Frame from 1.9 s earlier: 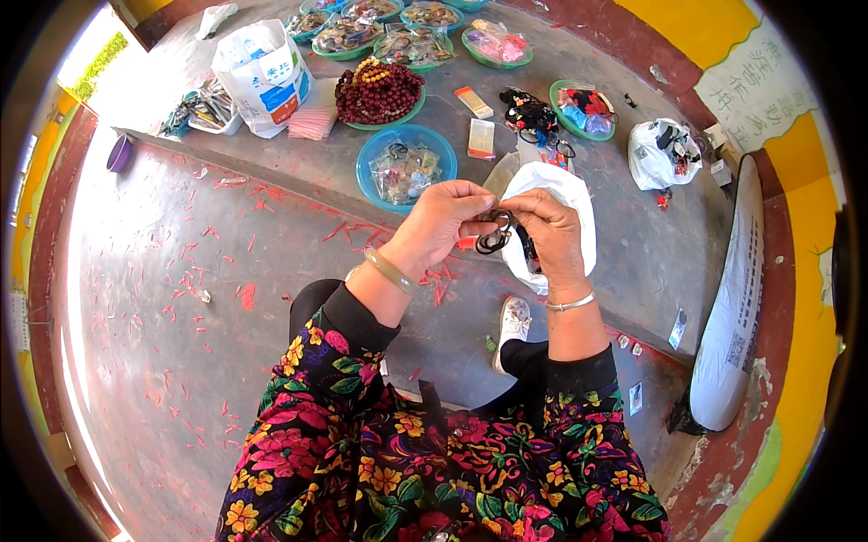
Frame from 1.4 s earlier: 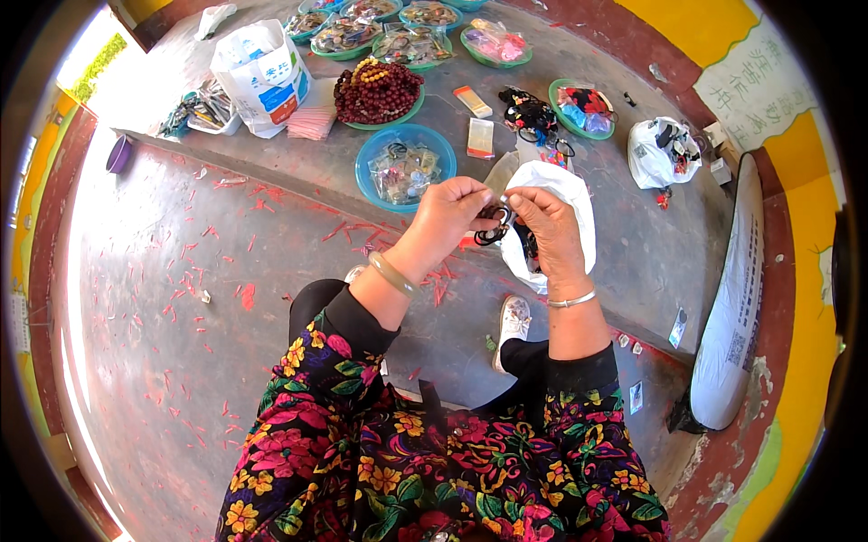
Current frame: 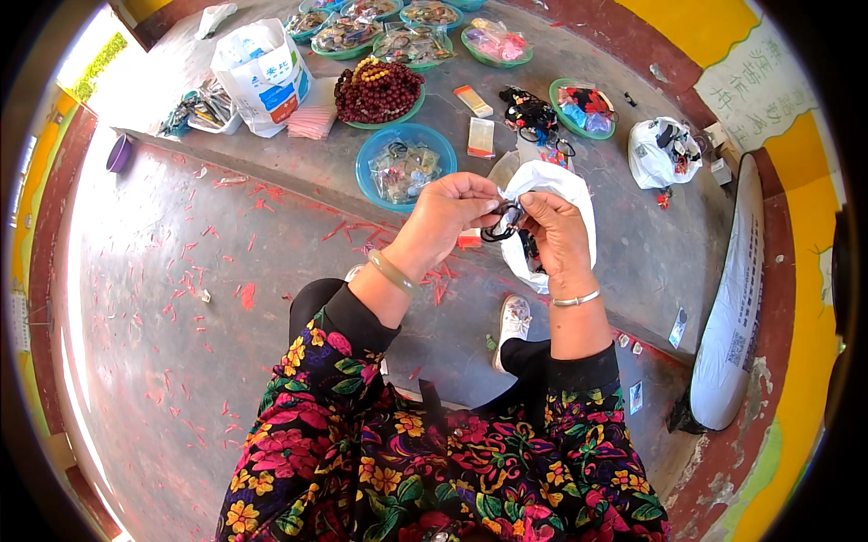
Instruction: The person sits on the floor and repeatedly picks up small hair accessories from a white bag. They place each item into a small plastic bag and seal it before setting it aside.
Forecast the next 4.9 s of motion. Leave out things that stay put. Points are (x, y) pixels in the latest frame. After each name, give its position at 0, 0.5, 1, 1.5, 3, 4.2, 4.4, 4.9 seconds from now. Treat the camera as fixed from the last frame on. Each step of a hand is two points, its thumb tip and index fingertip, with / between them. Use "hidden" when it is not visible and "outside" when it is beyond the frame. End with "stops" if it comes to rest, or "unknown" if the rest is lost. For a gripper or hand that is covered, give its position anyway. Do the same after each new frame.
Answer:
dark hair ties in a small clear bag: (502, 221) (501, 221) (490, 219) (490, 220) (479, 231) (471, 207) (486, 206) (495, 222)
left hand: (492, 200)/(497, 190) (496, 204)/(498, 196) (483, 188)/(490, 191) (485, 186)/(493, 192) (489, 203)/(492, 211) (467, 178)/(475, 182) (483, 185)/(492, 185) (493, 194)/(503, 197)
right hand: (527, 196)/(522, 199) (525, 197)/(519, 199) (523, 201)/(523, 185) (509, 216)/(517, 188) (509, 216)/(513, 211) (525, 214)/(529, 199) (529, 194)/(530, 184) (519, 207)/(519, 202)

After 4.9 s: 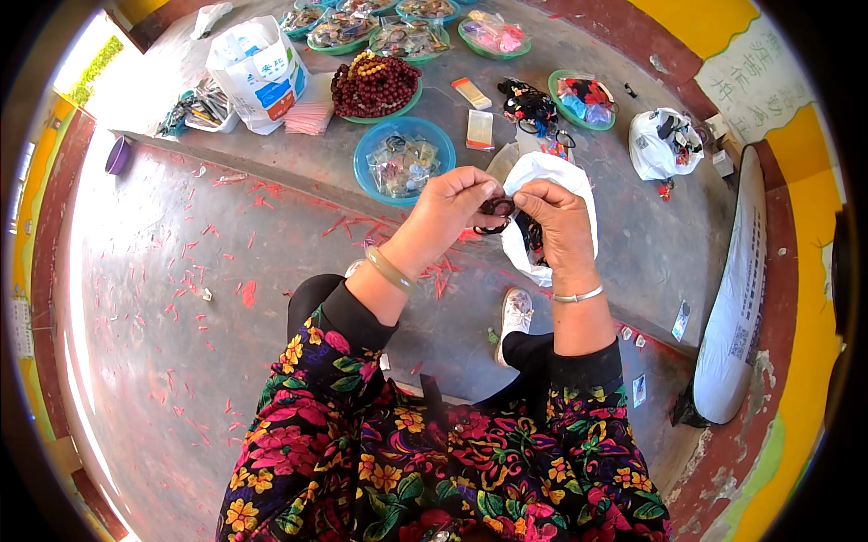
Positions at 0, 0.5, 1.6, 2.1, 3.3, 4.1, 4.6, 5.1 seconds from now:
dark hair ties in a small clear bag: (494, 214) (497, 219) (493, 220) (495, 224) (489, 189) (494, 189) (509, 189) (509, 189)
left hand: (490, 186)/(501, 188) (499, 198)/(500, 197) (497, 199)/(498, 201) (497, 199)/(499, 201) (463, 169)/(470, 171) (499, 201)/(500, 197) stops
right hand: (517, 198)/(517, 194) (514, 205)/(515, 199) (513, 200)/(513, 197) (514, 197)/(510, 197) (500, 202)/(496, 207) (511, 195)/(506, 193) (523, 187)/(518, 187) (529, 182)/(518, 189)

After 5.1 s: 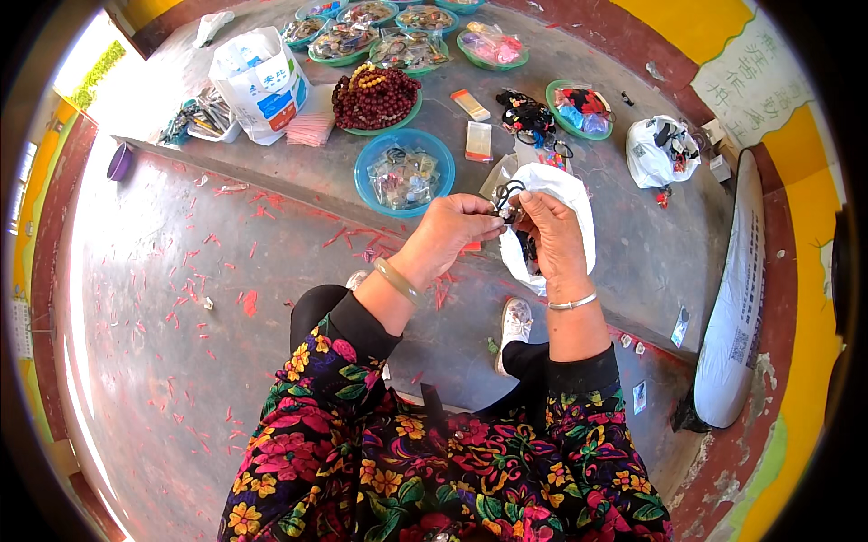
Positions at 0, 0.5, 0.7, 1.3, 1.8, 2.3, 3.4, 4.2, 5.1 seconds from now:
dark hair ties in a small clear bag: (507, 201) (506, 201) (503, 200) (499, 198) (503, 196) (504, 189) (507, 199) (492, 220) (492, 220)
banded stack of clear bags with red ends: (472, 245) (472, 245) (472, 245) (472, 245) (472, 245) (472, 245) (472, 245) (472, 245) (463, 219)
left hand: (495, 219)/(498, 215) (497, 219)/(498, 214) (496, 219)/(496, 217) (493, 215)/(494, 211) (493, 211)/(496, 208) (492, 205)/(495, 205) (492, 216)/(497, 217) (446, 182)/(448, 176) (410, 171)/(421, 163)
right hand: (527, 194)/(516, 200) (528, 194)/(513, 202) (527, 193)/(511, 203) (518, 202)/(509, 203) (512, 208)/(508, 200) (515, 202)/(508, 201) (533, 190)/(524, 187) (540, 194)/(528, 189) (468, 244)/(487, 241)

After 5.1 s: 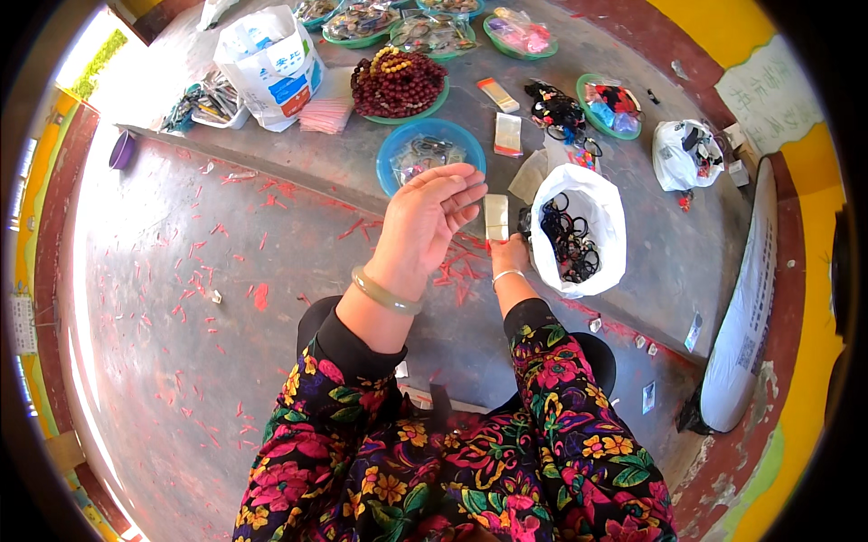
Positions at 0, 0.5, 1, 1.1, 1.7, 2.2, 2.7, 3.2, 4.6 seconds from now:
banded stack of clear bags with red ends: (496, 221) (491, 224) (516, 202) (524, 208) (504, 179) (474, 164) (478, 167) (482, 171) (546, 245)
left hand: (454, 177)/(466, 168) (456, 177)/(470, 169) (474, 181)/(474, 178) (495, 193)/(499, 188) (498, 179)/(500, 177) (469, 162)/(472, 160) (473, 165)/(475, 166) (476, 169)/(480, 169) (541, 239)/(543, 234)
right hand: (493, 242)/(512, 240) (485, 238)/(491, 240) (530, 221)/(527, 222) (536, 228)/(532, 226) (534, 236)/(531, 236) (507, 269)/(503, 269) (500, 275)/(485, 255) (515, 267)/(493, 244) (567, 210)/(563, 213)

